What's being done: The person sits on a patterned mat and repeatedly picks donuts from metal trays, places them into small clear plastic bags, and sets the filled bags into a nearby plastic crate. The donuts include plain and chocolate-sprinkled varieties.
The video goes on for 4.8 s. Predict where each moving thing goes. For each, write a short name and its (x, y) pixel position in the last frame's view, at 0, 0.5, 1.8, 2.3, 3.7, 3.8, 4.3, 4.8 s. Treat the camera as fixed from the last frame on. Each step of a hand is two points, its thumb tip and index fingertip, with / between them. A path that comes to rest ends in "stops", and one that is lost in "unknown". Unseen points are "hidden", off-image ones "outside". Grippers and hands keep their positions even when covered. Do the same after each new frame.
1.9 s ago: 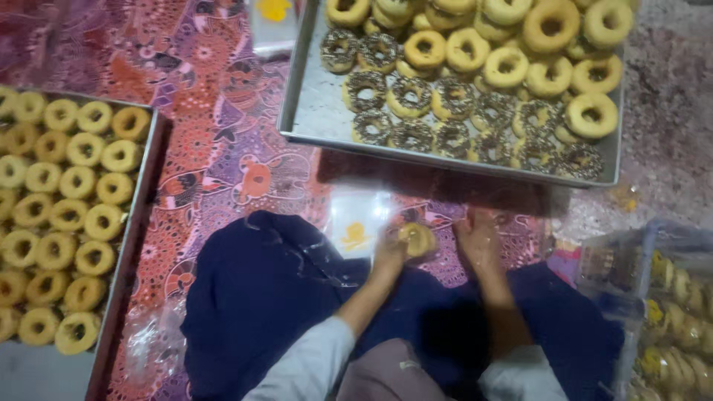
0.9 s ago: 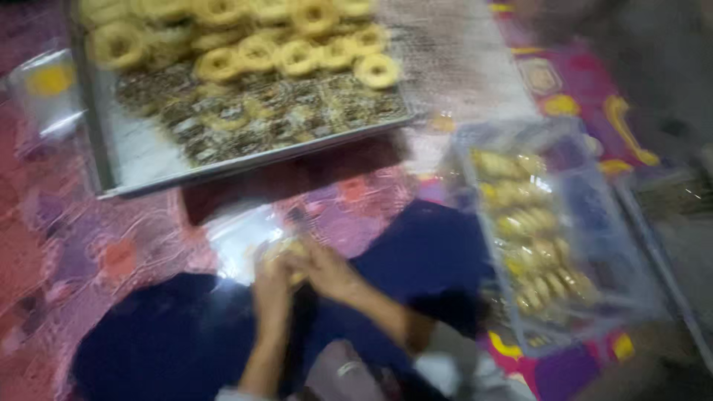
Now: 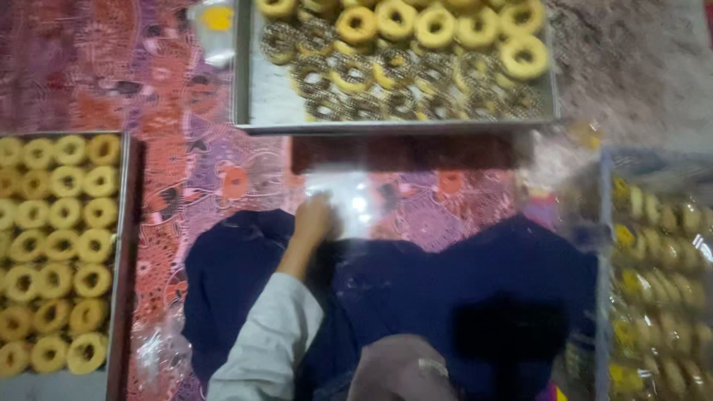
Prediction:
chocolate-sprinkled donut: (278, 41) (278, 41) (278, 41) (278, 41) (235, 331) (235, 348) (246, 333) (213, 340)
clear bag with yellow label: hidden hidden (250, 238) (197, 229) (207, 342) (210, 357) (228, 339) (200, 342)
left hand: (336, 207)/(332, 191) (356, 278)/(358, 265) (249, 273)/(226, 258) (174, 231)/(184, 221) (196, 341)/(205, 330) (192, 339)/(205, 329) (217, 333)/(220, 320) (194, 330)/(191, 318)
right hand: (521, 335)/(516, 329) (457, 281)/(468, 269) (273, 252)/(269, 222) (241, 129)/(258, 81) (213, 331)/(217, 313) (209, 351)/(202, 339) (226, 296)/(206, 282) (220, 333)/(199, 322)

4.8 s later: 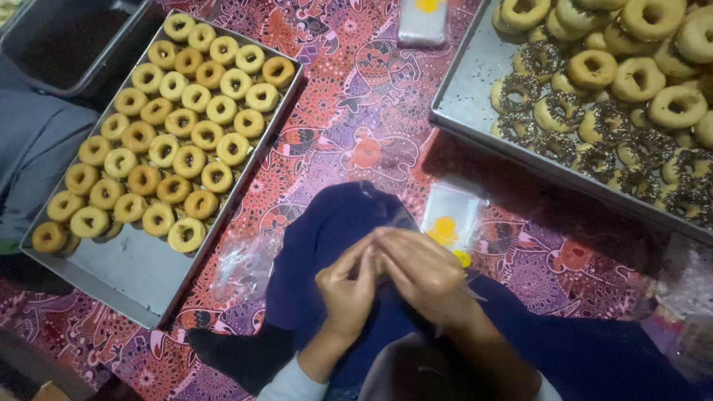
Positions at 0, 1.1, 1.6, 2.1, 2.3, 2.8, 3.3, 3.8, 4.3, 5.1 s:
chocolate-sprinkled donut: (380, 265) (371, 240) (353, 220) (518, 238) (533, 256) (522, 243) stops
chocolate-sprinkled donut: (515, 96) (515, 96) (515, 96) (515, 96) (515, 96) (515, 96) (515, 96) (517, 104) (419, 184) (372, 279)
clear bag with yellow label: (380, 262) (372, 243) (352, 222) (513, 240) (527, 256) (520, 243) stops
clear bag with yellow label: (461, 260) (461, 260) (461, 260) (461, 260) (461, 260) (469, 239) (481, 181) (393, 159) (401, 165) (373, 271)
left hand: (370, 247)/(371, 236) (365, 248)/(355, 229) (329, 235)/(333, 241) (480, 227)/(475, 217) (470, 232)/(471, 228) (467, 217)/(462, 200) (478, 220)/(470, 191) (371, 147)/(389, 142) (368, 159)/(400, 145) (360, 237)/(372, 239)
right hand: (393, 263)/(391, 245) (385, 260)/(385, 233) (389, 228)/(390, 229) (532, 244)/(525, 237) (543, 251)/(573, 242) (493, 216)/(484, 210) (477, 219)/(478, 202) (497, 107)/(548, 89) (418, 201)/(439, 161) (373, 269)/(371, 264)

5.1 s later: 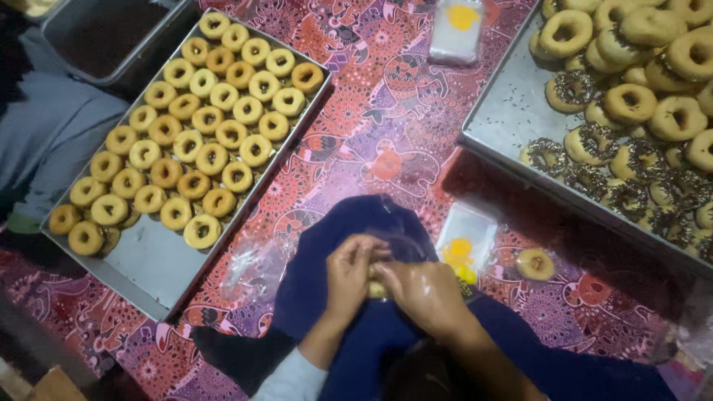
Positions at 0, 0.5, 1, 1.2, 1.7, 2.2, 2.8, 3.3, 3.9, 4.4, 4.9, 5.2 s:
chocolate-sprinkled donut: (535, 264) (535, 264) (535, 264) (535, 264) (535, 264) (536, 265) (537, 267) outside hidden hidden hidden hidden
chocolate-sprinkled donut: (378, 286) (390, 262) (372, 256) (378, 267) (385, 227) (536, 263) (538, 286) outside hidden hidden hidden hidden
clear bag with yellow label: (533, 264) (533, 264) (533, 264) (533, 264) (533, 264) (533, 265) (534, 266) outside hidden hidden hidden hidden
clear bag with yellow label: (380, 278) (397, 255) (373, 246) (378, 256) (387, 227) (541, 263) (542, 286) outside hidden hidden hidden hidden
clear bag with yellow label: hidden hidden hidden hidden hidden hidden hidden hidden (454, 231) (535, 231) (464, 204) (414, 170)
left hand: (369, 243)/(381, 246) (377, 249)/(386, 242) (351, 233)/(356, 222) (356, 240)/(333, 221) (361, 239)/(360, 247) (503, 256)/(491, 270) (545, 275)/(523, 251) (513, 261)/(513, 252) (462, 246)/(457, 242) (510, 231)/(513, 222) (449, 183)/(444, 171) (388, 154)/(405, 153)
right hand: (380, 277)/(379, 271) (429, 225)/(425, 213) (416, 251)/(424, 215) (396, 258)/(390, 241) (424, 236)/(421, 241) (559, 258)/(562, 250) (585, 270)/(567, 274) outside (664, 341)/(651, 351) (560, 271)/(570, 250) (507, 215)/(502, 207) (543, 113)/(594, 97)

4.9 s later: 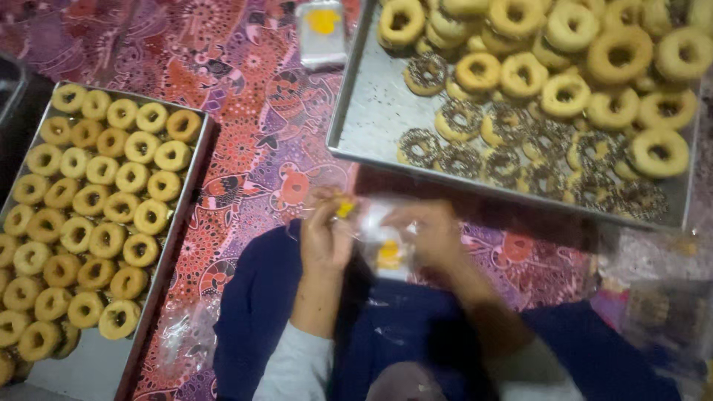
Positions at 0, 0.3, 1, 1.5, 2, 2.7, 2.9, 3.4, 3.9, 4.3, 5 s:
chocolate-sprinkled donut: (426, 74) (429, 72) (336, 222) (353, 218) (309, 322) (319, 297) (320, 310) (334, 266) (413, 258) (466, 252) (466, 252)
clear bag with yellow label: (354, 215) (304, 192) (301, 195) (348, 210) (310, 313) (318, 292) (320, 300) (336, 267) (413, 258) (465, 252) (465, 252)
clear bag with yellow label: hidden hidden hidden hidden hidden hidden hidden hidden (400, 232) (412, 223) (354, 197)
left hand: (333, 199)/(325, 188) (273, 184)/(289, 178) (285, 187)/(303, 166) (370, 295)/(328, 243) (288, 287)/(296, 275) (282, 295)/(268, 278) (277, 282)/(294, 272) (322, 278)/(319, 284) (396, 230)/(401, 217) (399, 211)/(393, 193) (337, 185)/(337, 182)
right hand: (397, 214)/(393, 205) (411, 93)/(452, 61) (329, 247)/(342, 204) (353, 249)/(363, 204) (311, 315)/(304, 304) (332, 297)/(325, 268) (336, 280)/(318, 272) (374, 268)/(372, 263) (454, 226)/(469, 213) (425, 224)/(428, 213) (458, 149)/(485, 130)

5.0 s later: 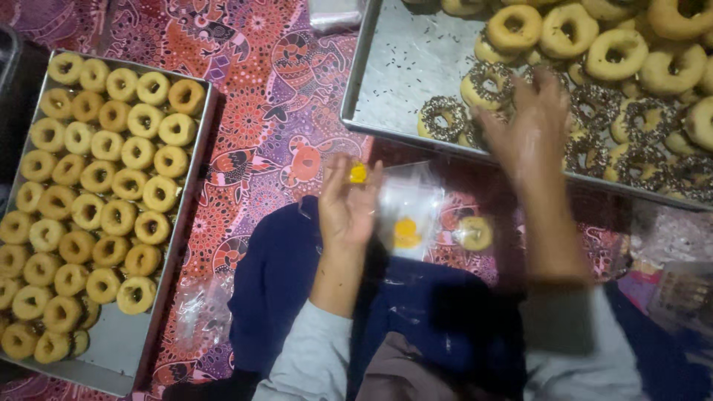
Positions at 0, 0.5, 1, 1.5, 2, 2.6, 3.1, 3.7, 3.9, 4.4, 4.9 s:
chocolate-sprinkled donut: (474, 233) (474, 233) (474, 233) (474, 233) (474, 233) (474, 233) (474, 233) (611, 292) (665, 316) outside hidden
chocolate-sprinkled donut: (488, 86) (423, 217) (372, 185) (303, 315) (296, 295) (320, 281) (355, 254) (470, 232) (496, 240) outside hidden
clear bag with yellow label: (471, 233) (471, 233) (471, 233) (471, 233) (471, 233) (471, 233) (471, 233) (613, 291) (669, 314) outside hidden
clear bag with yellow label: (359, 178) (345, 168) (369, 177) (310, 298) (302, 281) (322, 275) (356, 253) (467, 232) (489, 240) outside hidden
left hand: (340, 165)/(340, 163) (316, 163)/(336, 154) (402, 257)/(368, 209) (291, 277)/(299, 269) (284, 278)/(288, 261) (291, 261)/(302, 257) (341, 270)/(340, 274) (469, 237)/(467, 226) (492, 246)/(483, 219) (447, 204)/(443, 191) (433, 220)/(440, 212)
right hand: (474, 122)/(506, 98) (428, 235)/(442, 181) (374, 212)/(387, 165) (310, 296)/(307, 290) (368, 221)/(364, 210) (338, 253)/(329, 247) (386, 248)/(388, 243) (503, 215)/(501, 213) (555, 229)/(542, 223) outside (554, 250)/(571, 231)

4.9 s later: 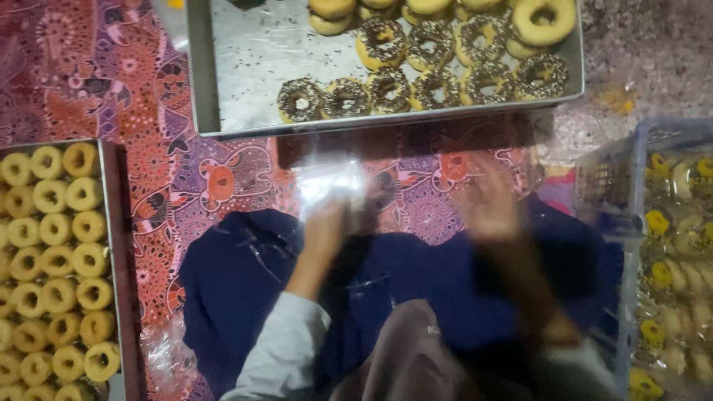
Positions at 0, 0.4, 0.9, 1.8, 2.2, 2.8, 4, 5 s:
chocolate-sprinkled donut: (301, 100) (301, 100) (301, 100) (257, 201) (232, 239) (233, 330) (257, 275) (393, 202)
clear bag with yellow label: (331, 187) (316, 207) (258, 209) (229, 194) (220, 236) (230, 327) (258, 276) (395, 202)
clear bag with yellow label: hidden hidden hidden hidden hidden (333, 215) (333, 215) (328, 184)
left hand: (343, 209)/(347, 199) (305, 199)/(289, 179) (237, 194)/(229, 187) (213, 192)/(238, 159) (268, 274)/(241, 248) (217, 303)/(219, 290) (227, 298)/(231, 299) (301, 184)/(290, 164)
right hand: (447, 204)/(462, 181) (337, 220)/(332, 196) (299, 210)/(293, 195) (270, 220)/(253, 178) (254, 248)/(243, 218) (219, 313)/(194, 301) (289, 270)/(288, 266) (335, 196)/(337, 182)

